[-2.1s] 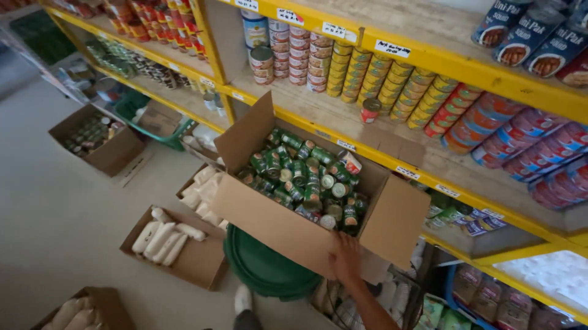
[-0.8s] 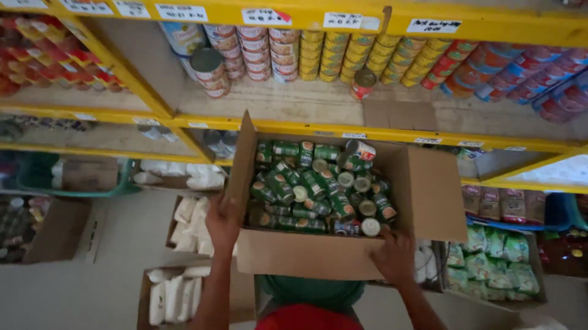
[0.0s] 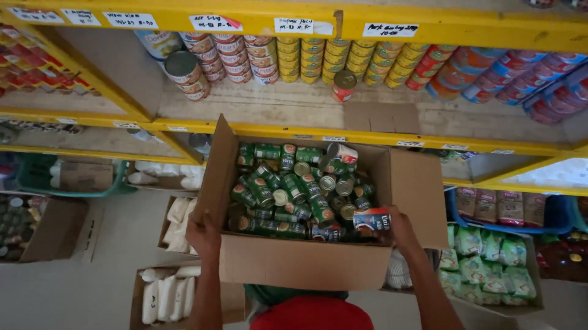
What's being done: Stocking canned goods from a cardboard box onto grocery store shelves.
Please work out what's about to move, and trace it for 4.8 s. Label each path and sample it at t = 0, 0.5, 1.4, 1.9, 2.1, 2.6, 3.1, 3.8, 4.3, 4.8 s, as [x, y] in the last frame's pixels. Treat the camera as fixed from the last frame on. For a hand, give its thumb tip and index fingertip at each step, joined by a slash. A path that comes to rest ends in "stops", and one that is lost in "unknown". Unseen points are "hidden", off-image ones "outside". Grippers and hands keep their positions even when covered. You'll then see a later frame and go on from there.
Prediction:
blue Uni-Pak squid can: [371, 220] [418, 178] outside outside outside outside stops
left hand: [206, 210]/[205, 209] [414, 203]/[422, 161] outside outside outside outside outside outside outside outside
right hand: [389, 205]/[376, 217] [427, 158]/[420, 160] outside outside outside outside outside outside outside outside

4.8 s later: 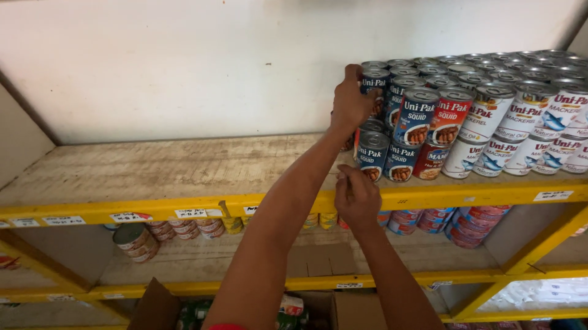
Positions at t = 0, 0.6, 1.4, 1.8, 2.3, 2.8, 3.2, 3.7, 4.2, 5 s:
blue Uni-Pak squid can: [348, 143] [348, 143] [341, 132] [326, 141] [375, 109] [383, 113] stops
blue Uni-Pak squid can: [339, 128] [339, 128] [339, 128] [339, 128] [339, 128] [339, 128] [339, 128] [339, 128] [335, 119] [304, 167]
left hand: [378, 91]/[360, 68] [378, 103]/[360, 83] [345, 133]/[339, 110] [331, 134]/[325, 112] [381, 104]/[363, 70] [387, 111]/[363, 80] [385, 115]/[364, 86] [353, 95]/[345, 79] [352, 116]/[342, 99] [330, 134]/[312, 111]
right hand: [343, 174]/[341, 167] [343, 175]/[341, 168] [344, 174]/[343, 168] [341, 176]/[338, 163] [340, 178]/[335, 165] [341, 179]/[336, 166] [341, 178]/[337, 166] [342, 177]/[338, 165] [338, 177]/[335, 165] [327, 185]/[335, 167]

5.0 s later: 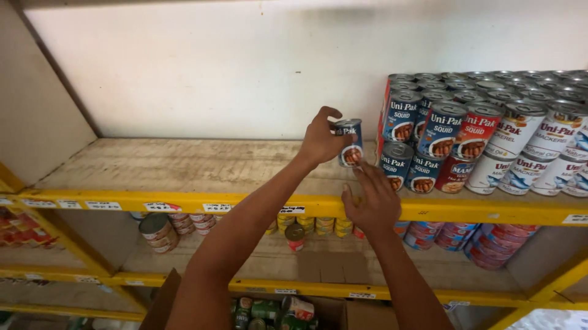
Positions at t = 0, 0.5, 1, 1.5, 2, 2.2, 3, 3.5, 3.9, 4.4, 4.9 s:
blue Uni-Pak squid can: [349, 142] [400, 123] [421, 125] [418, 125] [416, 126] [414, 128] hidden hidden hidden [412, 129] [412, 129]
green Mama can: hidden hidden hidden hidden hidden hidden hidden hidden outside outside [217, 276]
left hand: [354, 139]/[338, 116] [401, 125]/[380, 93] [421, 132]/[402, 93] [420, 134]/[396, 97] [419, 140]/[397, 107] [419, 140]/[396, 105] [290, 264]/[279, 245] outside outside outside/[233, 298] [230, 276]/[225, 235]
right hand: [349, 186]/[357, 170] [355, 183]/[372, 161] [368, 178]/[390, 158] [368, 175]/[392, 164] [366, 176]/[394, 163] [369, 175]/[388, 170] [375, 189]/[375, 180] outside outside outside outside

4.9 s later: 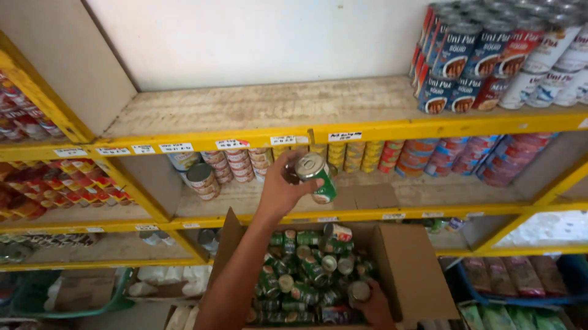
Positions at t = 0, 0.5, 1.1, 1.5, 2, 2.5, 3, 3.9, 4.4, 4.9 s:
green Mama can: [316, 178] [335, 102] [389, 89] [395, 76] [398, 64] [407, 62] [412, 58] stops
green Mama can: hidden hidden hidden hidden hidden hidden hidden [349, 271] [354, 258] [421, 140]
left hand: [319, 183]/[306, 153] [341, 100]/[325, 78] [386, 93]/[374, 74] [391, 83]/[381, 77] [389, 70]/[384, 70] [399, 66]/[391, 64] [386, 92]/[384, 78] outside/[321, 324] [344, 284]/[341, 271] [403, 160]/[404, 143]
right hand: [353, 300]/[367, 276] [368, 246]/[372, 236] [399, 106]/[403, 86] [399, 95]/[405, 74] [392, 84]/[394, 70] [398, 87]/[404, 66] [386, 116]/[388, 91] [342, 293]/[343, 268] [356, 270]/[365, 250] [414, 159]/[424, 140]

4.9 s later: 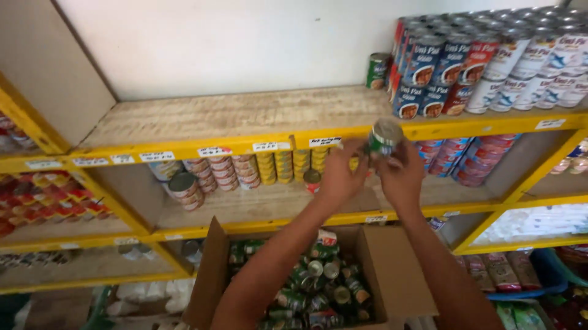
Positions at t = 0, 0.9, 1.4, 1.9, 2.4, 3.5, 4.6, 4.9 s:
green Mama can: [384, 140] [382, 83] [386, 75] [387, 70] [382, 74] stops
green Mama can: hidden hidden hidden hidden hidden hidden [367, 154] [387, 94]
left hand: [367, 158]/[367, 142] [374, 94]/[376, 85] [378, 86]/[379, 81] [381, 85]/[383, 79] [359, 136]/[358, 122] [279, 316]/[269, 301] [357, 162]/[351, 149] [380, 107]/[373, 86]
right hand: [378, 158]/[387, 140] [379, 98]/[387, 85] [380, 91]/[382, 79] [381, 93]/[384, 76] [353, 133]/[361, 117] [299, 317]/[304, 306] [362, 174]/[380, 156] [385, 113]/[402, 96]

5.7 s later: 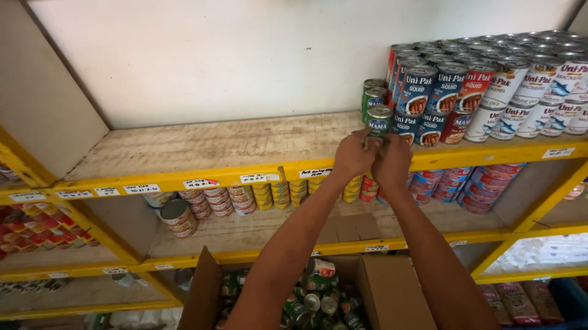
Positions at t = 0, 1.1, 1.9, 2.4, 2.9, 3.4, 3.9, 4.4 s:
green Mama can: hidden hidden hidden hidden [292, 324] [332, 211] [371, 133] [375, 133]
left hand: [377, 142]/[370, 126] [376, 138]/[373, 125] outside/[250, 328] outside outside/[274, 317] [330, 231]/[313, 205] [368, 147]/[358, 130] [372, 148]/[362, 136]
right hand: [377, 143]/[385, 138] [371, 152]/[375, 134] outside/[299, 327] outside outside/[295, 304] [340, 227]/[355, 203] [378, 151]/[387, 133] [379, 163]/[385, 143]

